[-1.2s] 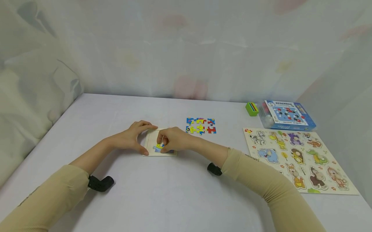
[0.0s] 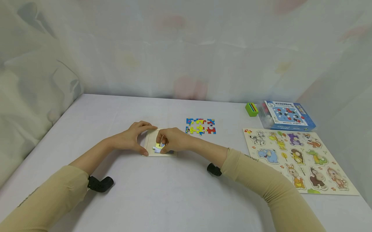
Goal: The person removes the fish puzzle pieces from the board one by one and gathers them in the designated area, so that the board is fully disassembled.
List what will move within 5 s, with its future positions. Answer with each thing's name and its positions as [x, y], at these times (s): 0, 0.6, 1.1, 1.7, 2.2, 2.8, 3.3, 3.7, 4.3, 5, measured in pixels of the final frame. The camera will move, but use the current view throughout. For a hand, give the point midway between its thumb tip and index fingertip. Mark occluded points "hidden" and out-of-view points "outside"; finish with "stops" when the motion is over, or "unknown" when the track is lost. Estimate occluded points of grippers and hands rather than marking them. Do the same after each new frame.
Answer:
yellow and blue puzzle piece: [158, 148] [158, 148] [157, 148] [164, 140] [177, 135] [192, 131] [199, 136] [201, 139] stops
right hand: [155, 149] [155, 148] [154, 147] [161, 139] [174, 133] [189, 129] [197, 133] [198, 136] stops

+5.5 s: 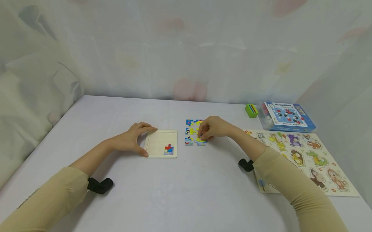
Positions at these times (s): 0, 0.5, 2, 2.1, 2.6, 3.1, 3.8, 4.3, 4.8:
right hand: [197, 138] [188, 136] [163, 151] [163, 151] [163, 151] [163, 151] [163, 151] [162, 150] [166, 144]

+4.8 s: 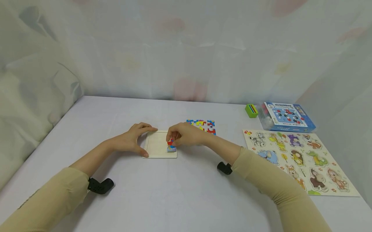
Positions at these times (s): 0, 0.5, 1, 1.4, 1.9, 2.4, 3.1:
red and blue puzzle piece: [171, 146] [183, 140] [197, 135] [207, 135] [212, 139] stops
right hand: [166, 144] [179, 139] [193, 135] [204, 134] [209, 137] stops

